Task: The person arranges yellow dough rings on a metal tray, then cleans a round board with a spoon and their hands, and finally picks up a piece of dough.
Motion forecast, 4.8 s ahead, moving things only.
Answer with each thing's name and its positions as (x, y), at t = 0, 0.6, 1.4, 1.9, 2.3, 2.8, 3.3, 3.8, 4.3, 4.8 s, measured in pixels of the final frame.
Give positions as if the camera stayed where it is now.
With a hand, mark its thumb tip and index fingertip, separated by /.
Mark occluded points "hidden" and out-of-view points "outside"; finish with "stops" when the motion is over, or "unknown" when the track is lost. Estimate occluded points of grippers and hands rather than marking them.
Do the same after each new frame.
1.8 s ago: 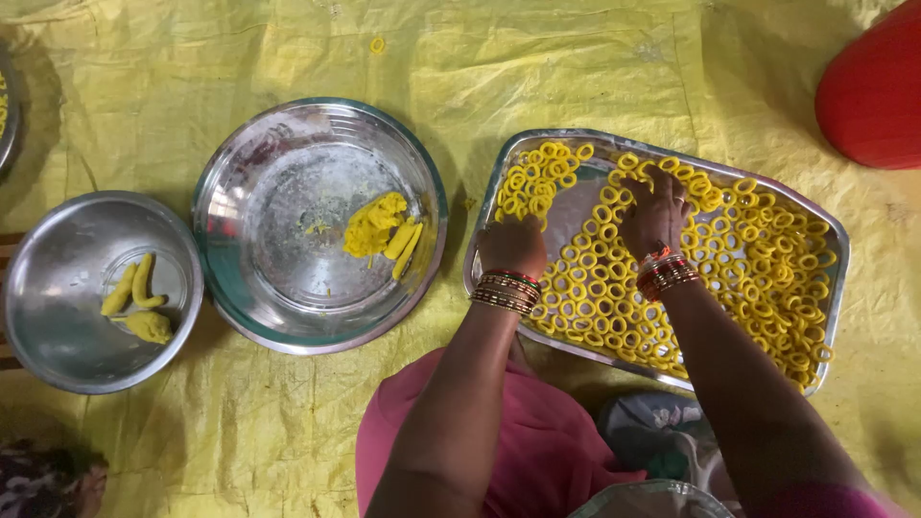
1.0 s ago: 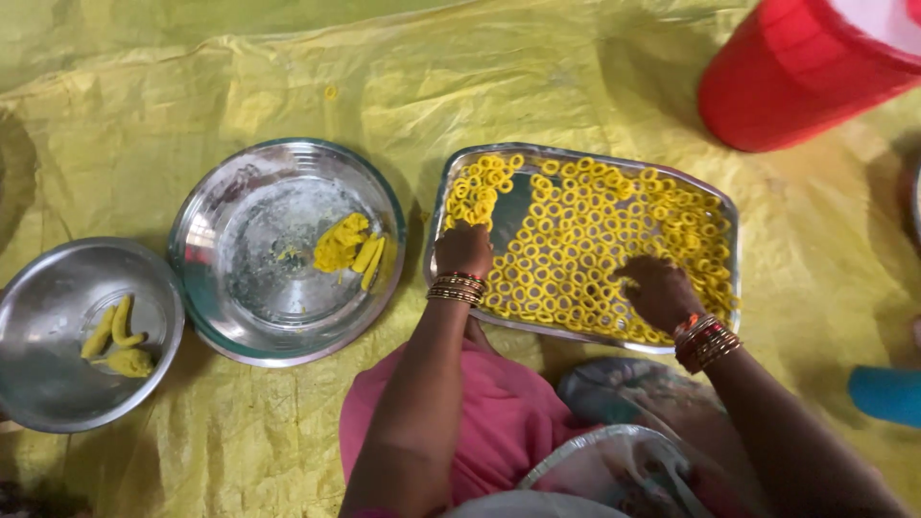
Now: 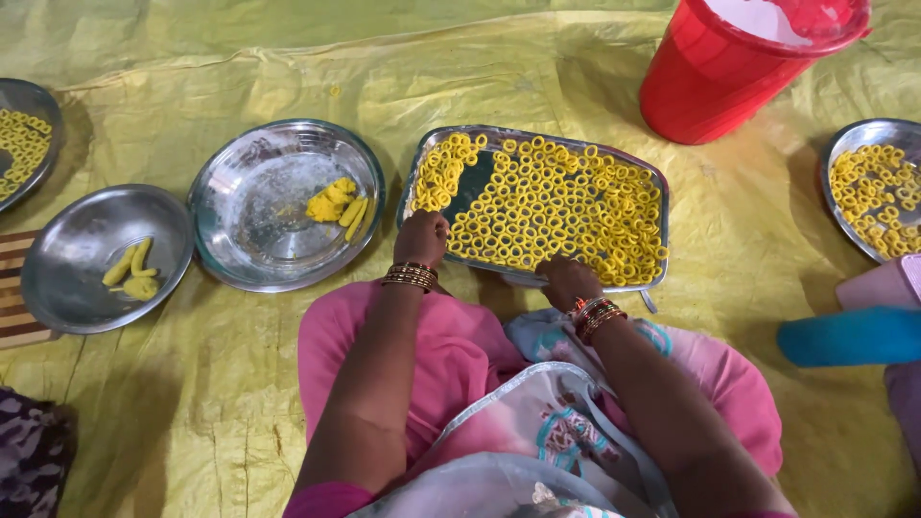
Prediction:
rectangular steel tray: (534, 209) (535, 205) (533, 202) (538, 198) (542, 198) (546, 202) (540, 189) (545, 189) (540, 184) (526, 180)
left hand: (444, 228)/(444, 227) (451, 224)/(451, 222) (413, 218)/(408, 217) (430, 228)/(425, 230) (437, 212)/(433, 198) (434, 219)/(430, 224) (445, 216)/(443, 212) (477, 227)/(483, 225) (503, 253)/(499, 260) (526, 264)/(520, 268)
right hand: (547, 288)/(539, 271) (530, 274)/(531, 272) (554, 266)/(553, 265) (519, 277)/(516, 271) (544, 272)/(547, 272) (589, 273)/(587, 266) (613, 240)/(606, 236) (639, 236)/(639, 217) (585, 235)/(584, 219) (583, 253)/(579, 236)

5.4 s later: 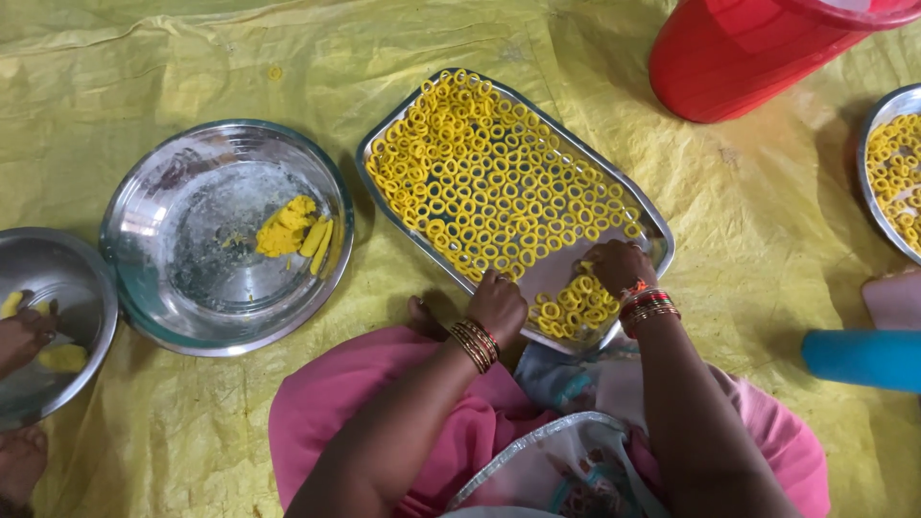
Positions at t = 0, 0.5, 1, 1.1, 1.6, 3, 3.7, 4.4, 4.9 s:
left hand: (518, 307)/(510, 315) (521, 302)/(520, 303) (521, 295)/(520, 293) (520, 294)/(520, 294) (519, 296)/(520, 292) (522, 302)/(518, 292) (516, 290)/(510, 275) stops
right hand: (597, 267)/(590, 258) (637, 238)/(622, 233) (633, 254)/(615, 240) (629, 258)/(609, 245) (598, 265)/(608, 264) (603, 276)/(598, 270) (585, 257)/(579, 251) (582, 270)/(583, 269) (594, 282)/(594, 276)

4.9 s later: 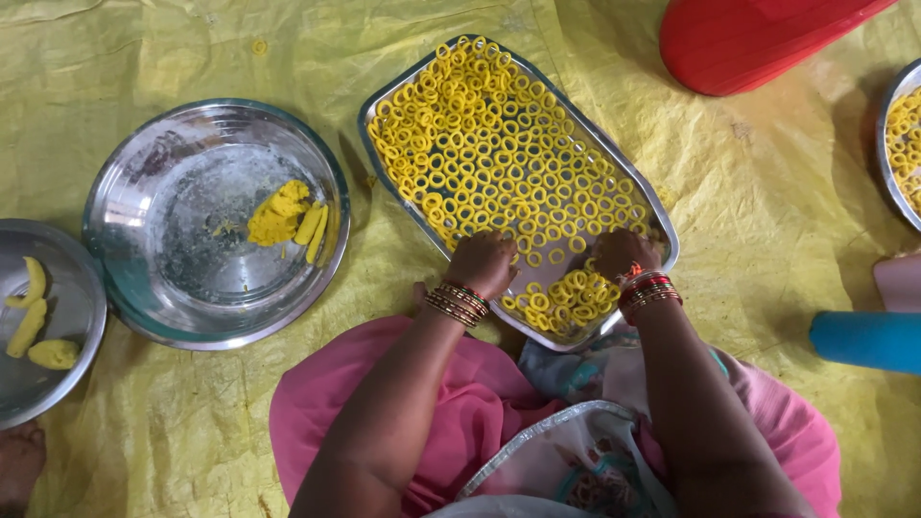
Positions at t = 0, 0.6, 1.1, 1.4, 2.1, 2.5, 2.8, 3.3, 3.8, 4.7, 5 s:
left hand: (518, 272)/(509, 255) (503, 257)/(503, 247) (511, 272)/(514, 270) stops
right hand: (597, 259)/(597, 253) (548, 263)/(538, 255) (570, 259)/(566, 256) (563, 252)/(551, 249) (585, 252)/(575, 251) (602, 244)/(608, 244) (596, 242)/(592, 240) (588, 237)/(582, 235) (582, 240)/(590, 238) (586, 269)/(580, 265) (607, 237)/(603, 230)

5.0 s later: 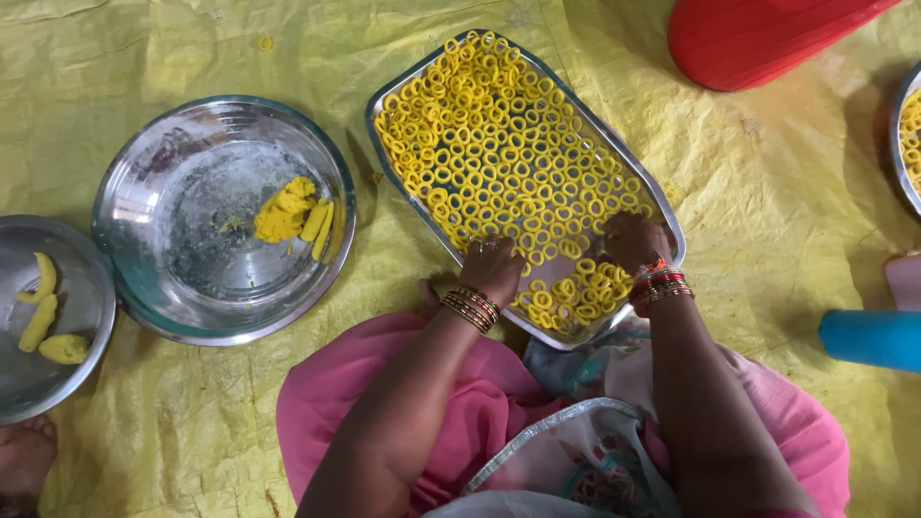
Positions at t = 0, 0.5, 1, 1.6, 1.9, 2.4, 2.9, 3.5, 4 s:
small heap of yellow dough rings: (578, 295) (578, 295) (578, 295) (578, 295) (595, 293) (593, 293) (590, 318) stops
left hand: (514, 274)/(519, 269) (512, 274)/(516, 268) (511, 270)/(515, 268) (528, 278)/(545, 263) (548, 295)/(564, 275) (544, 295)/(563, 279) (540, 283)/(557, 268) (530, 290)/(548, 269) (528, 297)/(544, 267)
right hand: (612, 235)/(609, 228) (595, 238)/(591, 234) (569, 254)/(565, 246) (600, 254)/(604, 249) (637, 236)/(646, 233) (635, 234)/(628, 233) (633, 263)/(636, 250) (628, 262)/(631, 254) (675, 245)/(666, 241)

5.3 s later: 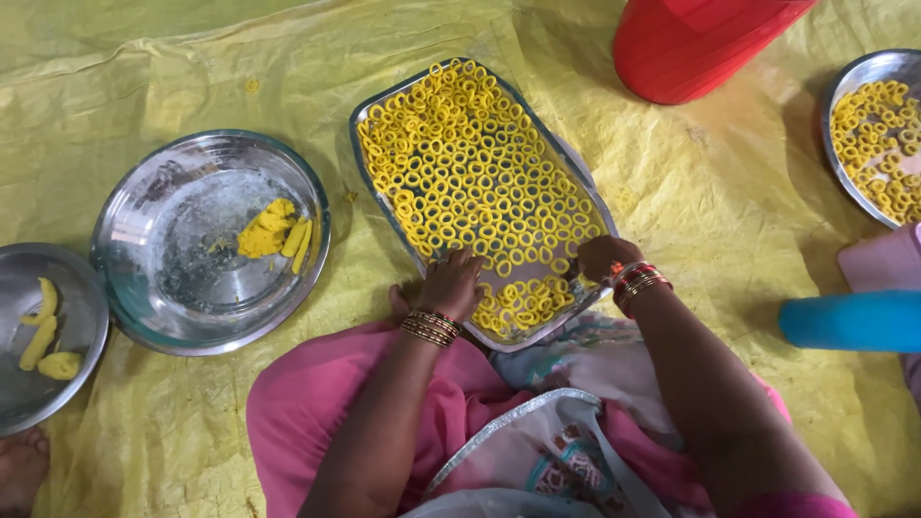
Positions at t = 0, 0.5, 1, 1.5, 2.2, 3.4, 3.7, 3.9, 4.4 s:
right hand: (588, 264)/(586, 264) (597, 217)/(599, 213) (582, 274)/(576, 266) (598, 266)/(604, 258) (595, 263)/(600, 255) (588, 252)/(580, 258) (579, 257)/(570, 259) (562, 277)/(553, 267) (596, 271)/(597, 271)

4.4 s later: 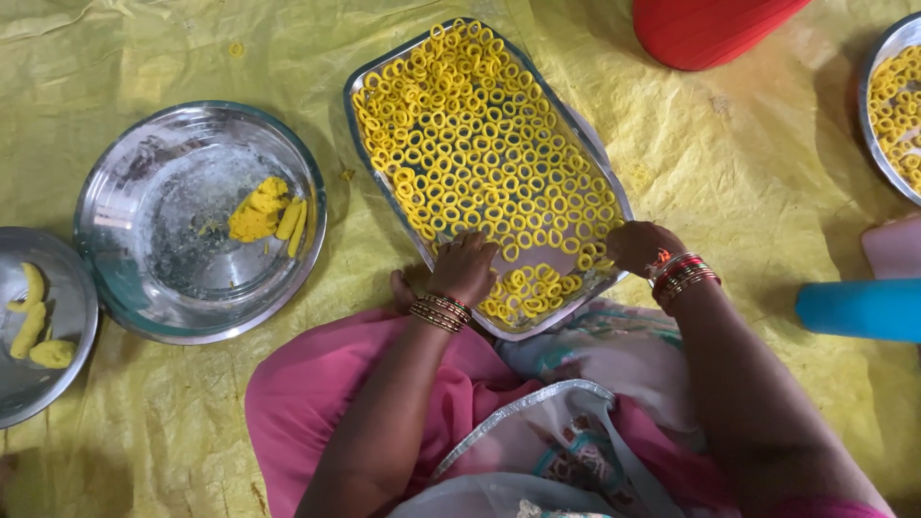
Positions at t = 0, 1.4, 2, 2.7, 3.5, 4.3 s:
small heap of yellow dough rings: (528, 294) (528, 294) (539, 292) (539, 294) (542, 294) (546, 291)
left hand: (494, 275)/(495, 247) (495, 275)/(495, 247) (514, 286)/(524, 265) (510, 287)/(519, 269) (516, 304)/(531, 281) (518, 306)/(536, 281)
right hand: (614, 250)/(615, 250) (587, 254)/(586, 254) (577, 279)/(572, 274) (576, 259)/(578, 252) (551, 265)/(556, 271) (560, 253)/(558, 248)

